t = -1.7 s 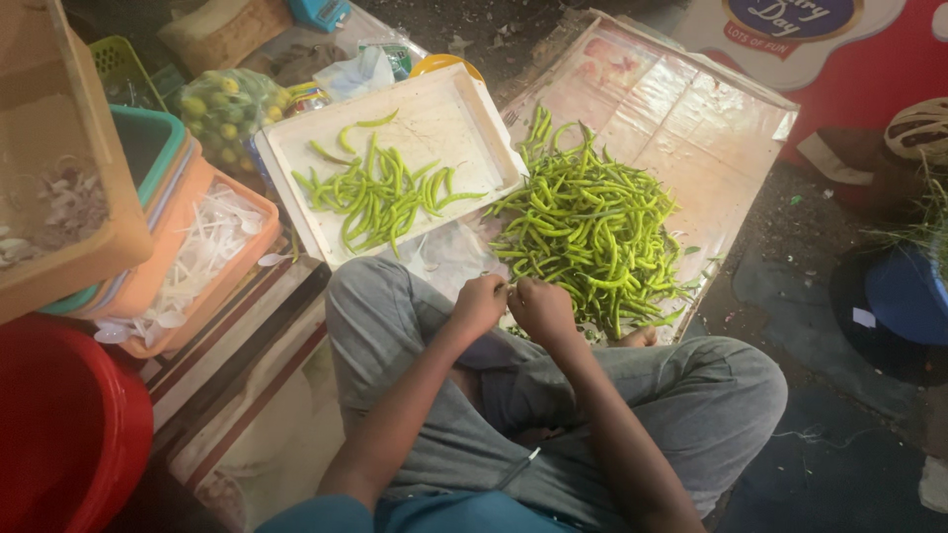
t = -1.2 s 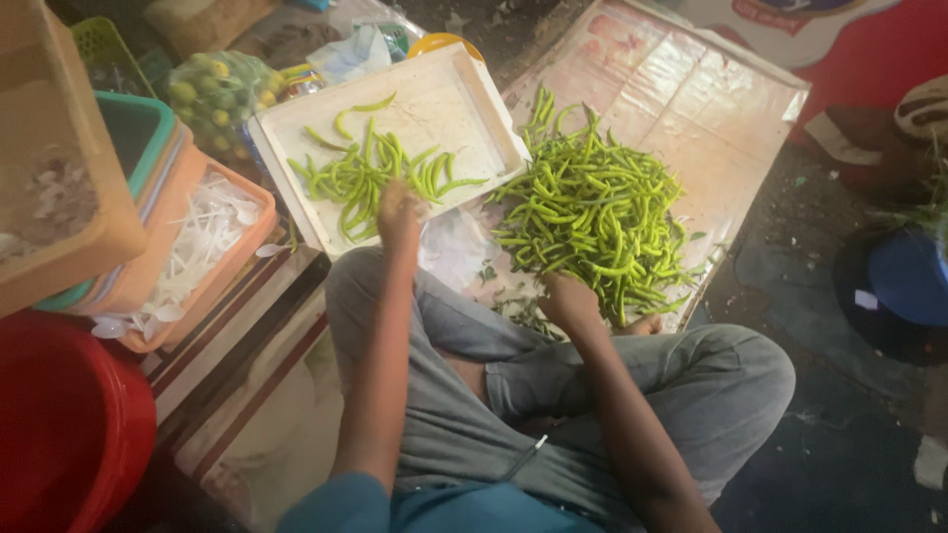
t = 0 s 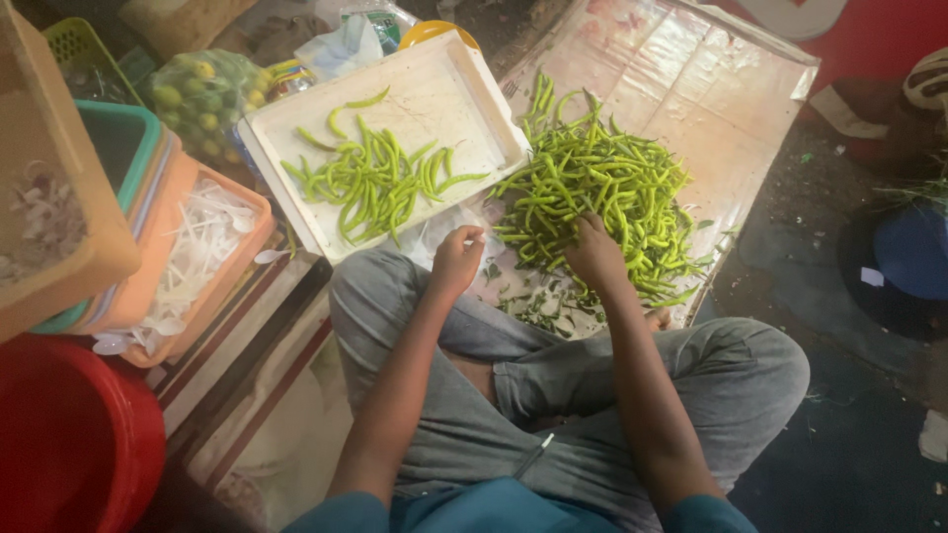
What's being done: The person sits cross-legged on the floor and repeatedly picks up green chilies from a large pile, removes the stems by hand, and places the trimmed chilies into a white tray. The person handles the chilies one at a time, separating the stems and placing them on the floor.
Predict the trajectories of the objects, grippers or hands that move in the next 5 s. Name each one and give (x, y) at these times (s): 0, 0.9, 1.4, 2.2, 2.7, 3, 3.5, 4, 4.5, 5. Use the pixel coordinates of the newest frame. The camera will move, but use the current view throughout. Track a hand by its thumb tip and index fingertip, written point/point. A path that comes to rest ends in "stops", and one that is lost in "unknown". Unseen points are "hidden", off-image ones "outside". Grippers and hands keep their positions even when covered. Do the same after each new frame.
green chili: hidden (530, 271) (529, 273) (482, 237) hidden hidden hidden hidden hidden hidden
curved green chili: hidden hidden hidden hidden hidden hidden (563, 252) (572, 247) (513, 246) (530, 242)
left hand: (482, 239)/(480, 229) (535, 282)/(532, 259) (525, 285)/(527, 259) (480, 242)/(475, 215) (450, 216)/(437, 187) (491, 235)/(492, 223) (515, 227)/(536, 235) (527, 240)/(537, 246) (506, 226)/(522, 214) (516, 243)/(523, 211)
right hand: (568, 245)/(579, 217) (545, 280)/(541, 279) (536, 285)/(545, 287) (543, 263)/(551, 265) (578, 239)/(578, 229) (584, 231)/(584, 229) (556, 249)/(557, 244) (589, 235)/(584, 228) (541, 266)/(537, 253) (549, 258)/(546, 241)

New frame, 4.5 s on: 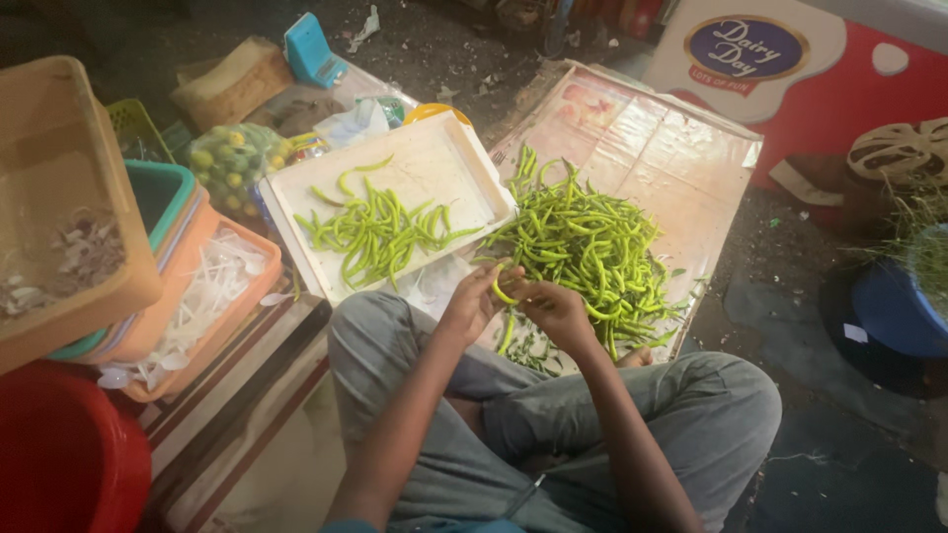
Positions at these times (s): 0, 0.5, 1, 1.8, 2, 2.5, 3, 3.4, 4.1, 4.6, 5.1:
curved green chili: (499, 289) (514, 285) (521, 304) hidden hidden hidden hidden hidden hidden hidden hidden
left hand: (493, 270)/(507, 261) (502, 287)/(508, 259) (518, 312)/(524, 289) (462, 282)/(449, 250) (498, 294)/(490, 269) (532, 311)/(529, 326) (517, 337)/(510, 332) (522, 332)/(513, 330) (431, 241)/(424, 221) (471, 267)/(456, 223) (498, 296)/(488, 256)
right hand: (525, 307)/(521, 295) (531, 298)/(528, 282) (529, 312)/(539, 316) (527, 324)/(525, 313) (531, 322)/(527, 320) (527, 311)/(524, 308) (523, 329)/(526, 339) (527, 324)/(528, 329) (531, 337)/(524, 316) (520, 333)/(523, 328) (549, 314)/(551, 294)

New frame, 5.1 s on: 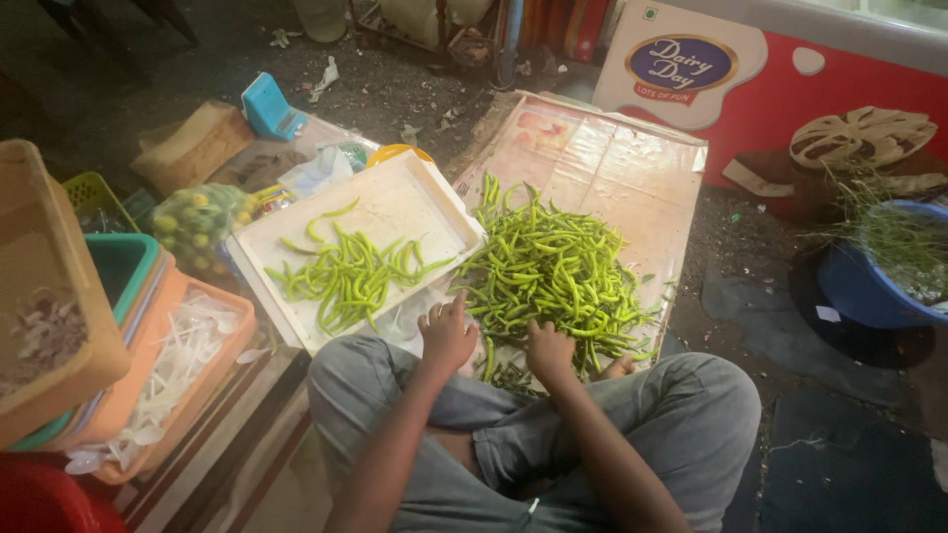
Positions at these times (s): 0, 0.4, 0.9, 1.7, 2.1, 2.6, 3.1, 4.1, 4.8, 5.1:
green chili: hidden hidden (527, 291) (512, 344) (508, 338) (480, 334) hidden hidden hidden hidden
left hand: (477, 323)/(463, 285) (480, 326)/(469, 295) (489, 315)/(485, 302) (507, 345)/(508, 352) (513, 352)/(508, 351) (477, 335)/(470, 337) (416, 301)/(390, 263) (507, 334)/(514, 332) (365, 276)/(336, 258) (420, 287)/(419, 282)
right hand: (529, 334)/(529, 314) (511, 325)/(518, 319) (552, 291)/(545, 284) (527, 348)/(522, 348) (517, 343)/(523, 349) (511, 350)/(520, 350) (514, 368)/(510, 351) (500, 325)/(503, 322) (523, 330)/(525, 320) (501, 328)/(516, 317)

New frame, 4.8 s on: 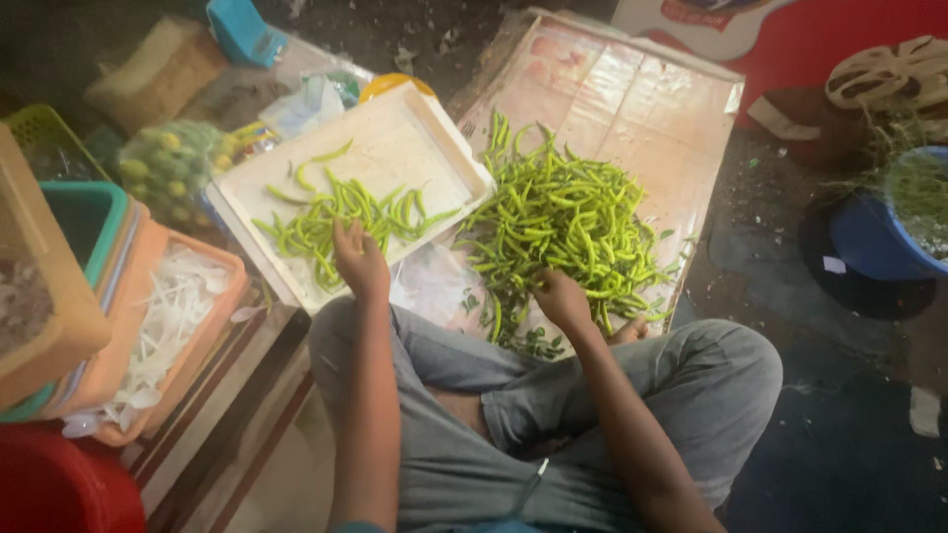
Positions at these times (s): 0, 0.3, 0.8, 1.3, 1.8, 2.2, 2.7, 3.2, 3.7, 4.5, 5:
green chili: hidden hidden (511, 282) (532, 296) (527, 293) (519, 292) hidden hidden hidden hidden hidden
green chili: hidden hidden hidden hidden hidden hidden hidden hidden (550, 259) (522, 285) (527, 297)
left hand: (363, 229)/(330, 209) (423, 241)/(422, 235) (513, 284)/(509, 268) (542, 293)/(536, 296) (520, 300)/(520, 293) (519, 297)/(512, 291) (365, 239)/(298, 233) (468, 262)/(449, 235) (507, 272)/(506, 257) (510, 278)/(515, 266) (524, 297)/(527, 310)
right hand: (531, 287)/(533, 276) (509, 284)/(525, 272) (515, 284)/(513, 272) (534, 294)/(527, 285) (537, 300)/(543, 301) (525, 298)/(540, 298) (532, 312)/(529, 277) (534, 285)/(527, 277) (558, 263)/(551, 249) (535, 293)/(539, 304) (532, 294)/(538, 294)

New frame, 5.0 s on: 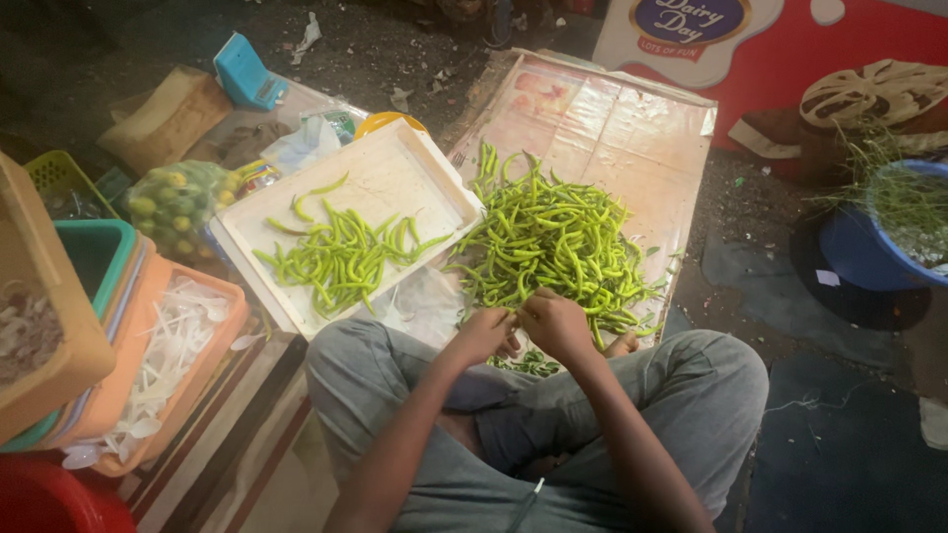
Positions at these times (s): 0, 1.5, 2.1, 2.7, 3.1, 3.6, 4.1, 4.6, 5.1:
green chili: hidden hidden hidden (511, 300) (509, 302) (511, 311) (500, 318) hidden hidden
left hand: (514, 316)/(519, 329) (435, 274)/(419, 255) (473, 289)/(468, 278) (495, 279)/(498, 263) (506, 312)/(503, 293) (501, 324)/(497, 313) (496, 318)/(500, 324) (362, 242)/(334, 221) (450, 275)/(453, 273)
right hand: (521, 312)/(527, 313) (504, 362)/(505, 356) (537, 293)/(536, 288) (514, 303)/(508, 289) (524, 307)/(514, 296) (523, 312)/(526, 310) (503, 318)/(513, 318) (512, 339)/(494, 324) (498, 321)/(493, 307)

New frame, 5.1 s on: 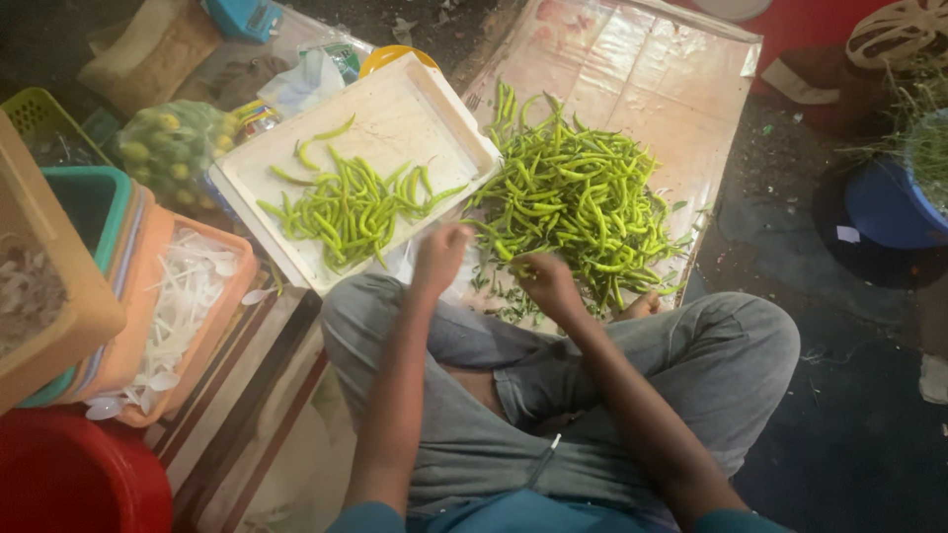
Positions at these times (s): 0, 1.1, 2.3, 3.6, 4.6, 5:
left hand: (467, 228)/(470, 226) (516, 274)/(511, 278) (512, 267)/(507, 247) (427, 229)/(393, 200) (523, 283)/(530, 277) (519, 293)/(516, 287)
right hand: (516, 277)/(512, 262) (529, 278)/(537, 279) (534, 260)/(527, 250) (544, 266)/(525, 249) (542, 272)/(528, 265) (527, 291)/(533, 289)

